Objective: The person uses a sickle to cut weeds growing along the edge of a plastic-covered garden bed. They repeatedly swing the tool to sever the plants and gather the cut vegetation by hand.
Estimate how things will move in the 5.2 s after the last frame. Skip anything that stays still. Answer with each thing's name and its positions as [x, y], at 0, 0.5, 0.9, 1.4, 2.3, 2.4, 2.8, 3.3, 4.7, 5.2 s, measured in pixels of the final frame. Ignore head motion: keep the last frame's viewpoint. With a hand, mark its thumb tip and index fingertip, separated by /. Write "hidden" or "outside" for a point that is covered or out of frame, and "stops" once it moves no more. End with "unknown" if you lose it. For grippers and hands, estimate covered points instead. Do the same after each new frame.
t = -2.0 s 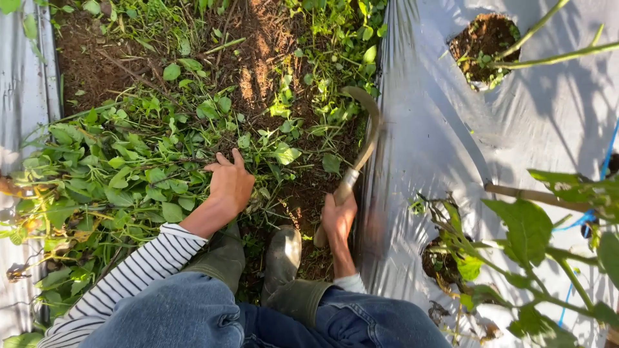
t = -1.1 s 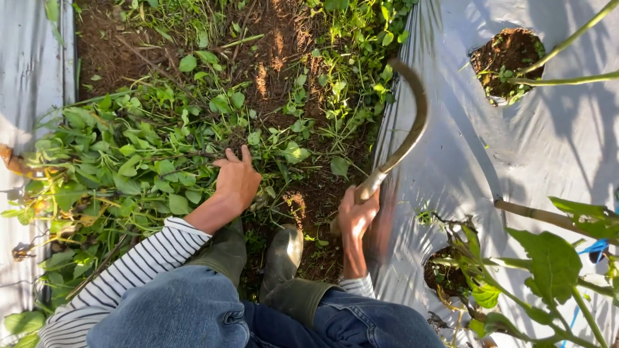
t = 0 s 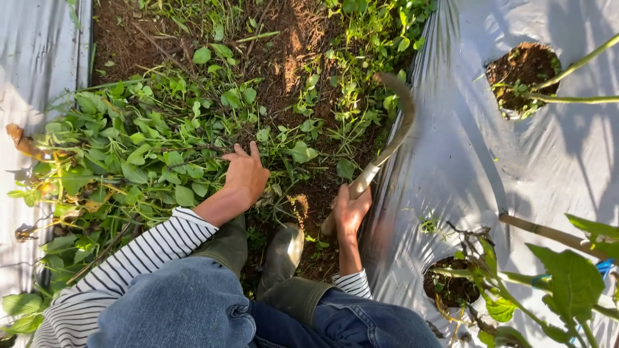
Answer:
curved sickle with wooden handle: [380, 159] [386, 146] [380, 155] [396, 160] [382, 154] [381, 145] [389, 151] [378, 155] [379, 180] [375, 169]
left hand: [248, 176]/[243, 170] [250, 173]/[246, 167] [249, 174]/[245, 167] [249, 174]/[248, 168] [248, 175]/[247, 167] [250, 183]/[257, 169] [256, 199]/[264, 186] [266, 197]/[270, 188] [261, 189]/[263, 185] [260, 189]/[267, 186]
right hand: [345, 187]/[347, 188] [344, 172]/[348, 173] [341, 184]/[343, 185] [362, 187]/[370, 182] [351, 185]/[366, 179] [351, 177]/[362, 174] [355, 173]/[366, 178] [343, 183]/[359, 186] [341, 203]/[350, 202] [336, 194]/[344, 192]

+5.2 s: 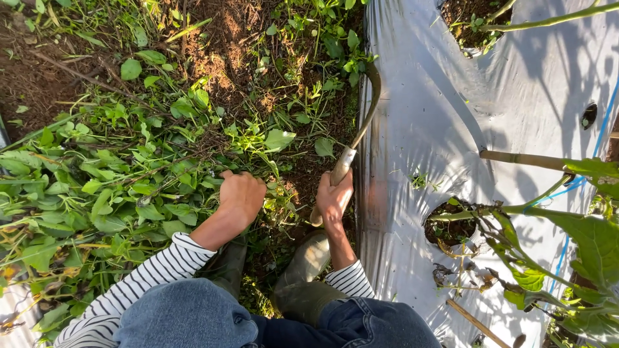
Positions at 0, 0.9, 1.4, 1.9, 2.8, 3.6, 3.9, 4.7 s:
curved sickle with wooden handle: [356, 141] [356, 148] [361, 143] [370, 139] [352, 162] [359, 118] [357, 111] [351, 121]
left hand: [247, 192]/[252, 185] [241, 198]/[239, 195] [242, 196]/[240, 197] [244, 200]/[241, 202] [242, 200]/[238, 207] stops
right hand: [325, 176]/[331, 171] [329, 187]/[342, 178] [334, 184]/[342, 177] [337, 175]/[351, 165] [329, 204]/[335, 198] [341, 158]/[361, 145] [337, 151]/[357, 140] [324, 158]/[326, 159]

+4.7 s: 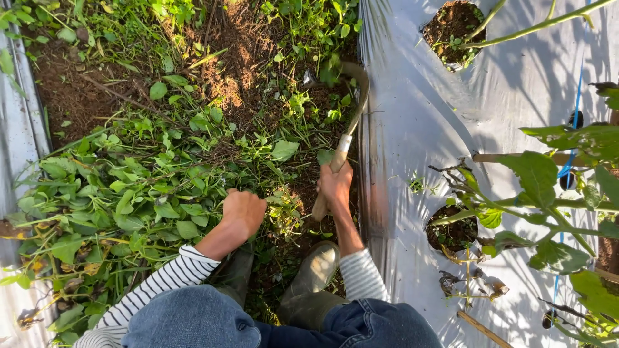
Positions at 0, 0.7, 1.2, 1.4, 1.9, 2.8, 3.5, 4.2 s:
curved sickle with wooden handle: [349, 131] [344, 162] [372, 173] [337, 168] [349, 184] [358, 163] [323, 181] [337, 141]
right hand: [325, 166]/[327, 167] [315, 199]/[319, 195] [334, 201]/[340, 195] [312, 205]/[315, 199] [323, 220]/[327, 210] [309, 212]/[308, 209] [303, 220]/[304, 222] [311, 169]/[312, 177]

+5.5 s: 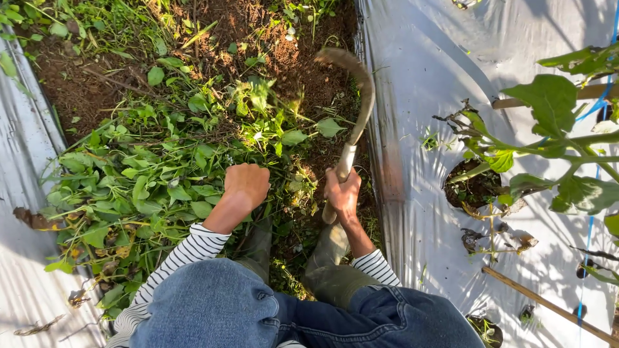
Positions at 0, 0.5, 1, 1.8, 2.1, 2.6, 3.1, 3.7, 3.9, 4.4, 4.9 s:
curved sickle with wooden handle: [354, 137] [368, 155] [353, 153] [356, 109] [362, 100] [354, 101] [364, 105] [336, 109] [336, 87] [353, 78] [340, 66]
left hand: [264, 182]/[253, 191] [268, 179]/[258, 178] [270, 181]/[260, 178] [268, 182]/[258, 184] [266, 182]/[255, 187] [267, 182]/[255, 188] [266, 178]/[253, 187] [262, 168]/[252, 177] [257, 168]/[254, 168] [250, 164]/[253, 154] [258, 170]/[260, 158]
right hand: [328, 170]/[327, 175] [343, 192]/[350, 189] [336, 192]/[338, 187] [335, 153]/[342, 145] [340, 140]/[357, 131] [331, 141]/[333, 139] [331, 141]/[333, 139] [308, 141]/[308, 146] [307, 123]/[305, 132] [322, 120]/[323, 124] [315, 113]/[319, 117]

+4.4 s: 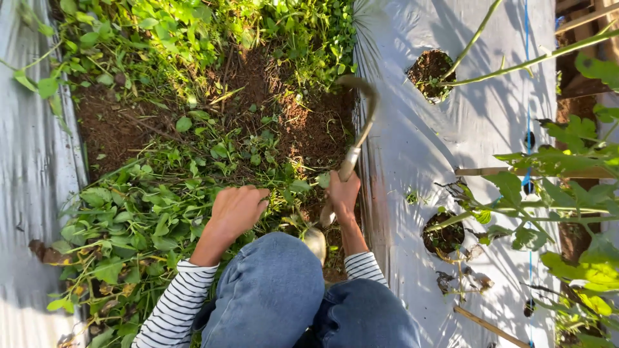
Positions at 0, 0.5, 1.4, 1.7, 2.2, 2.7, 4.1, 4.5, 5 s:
curved sickle with wooden handle: [359, 144] [347, 133] [366, 140] [354, 146] [367, 135] [355, 152] [348, 138] [349, 147] [351, 137]
left hand: [264, 206]/[265, 197] [272, 212]/[273, 201] [280, 213]/[281, 198] [278, 205]/[282, 188] [276, 209]/[280, 193] [277, 215]/[280, 197] [270, 218]/[273, 198] stops
right hand: [332, 174]/[332, 177] [324, 167]/[327, 170] [339, 167]/[339, 171] [332, 175]/[330, 177] [341, 160]/[341, 162] [331, 181]/[330, 181] [327, 169]/[328, 173] [329, 178]/[329, 180] [335, 166]/[334, 168]

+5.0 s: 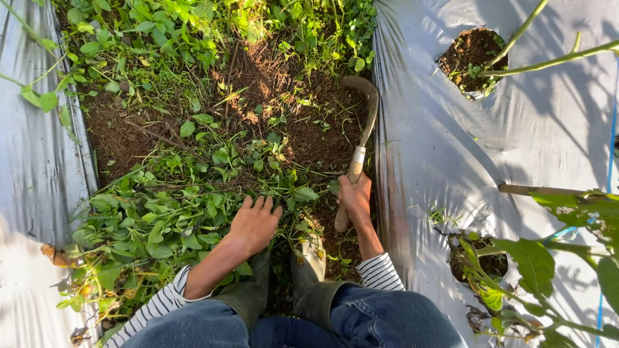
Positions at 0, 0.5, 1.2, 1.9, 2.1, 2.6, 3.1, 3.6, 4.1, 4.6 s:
curved sickle with wooden handle: [363, 144] [377, 147] [367, 136] [353, 142] [315, 171] [362, 167] [359, 141] [319, 142] [313, 143] [319, 141]
left hand: [274, 229]/[277, 209] [273, 229]/[277, 208] [272, 229]/[274, 209] [270, 227]/[273, 206] [268, 228]/[268, 207] [269, 228]/[269, 210] [268, 227]/[269, 211] [268, 230]/[266, 211] [267, 229]/[264, 212] [264, 232]/[261, 214]
right hand: [342, 177]/[342, 180] [346, 178]/[347, 183] [340, 166]/[341, 172] [343, 161]/[332, 174] [312, 187]/[308, 209] [343, 190]/[348, 198] [340, 161]/[333, 171] [313, 168]/[313, 183] [302, 183]/[303, 183] [302, 175]/[305, 179]

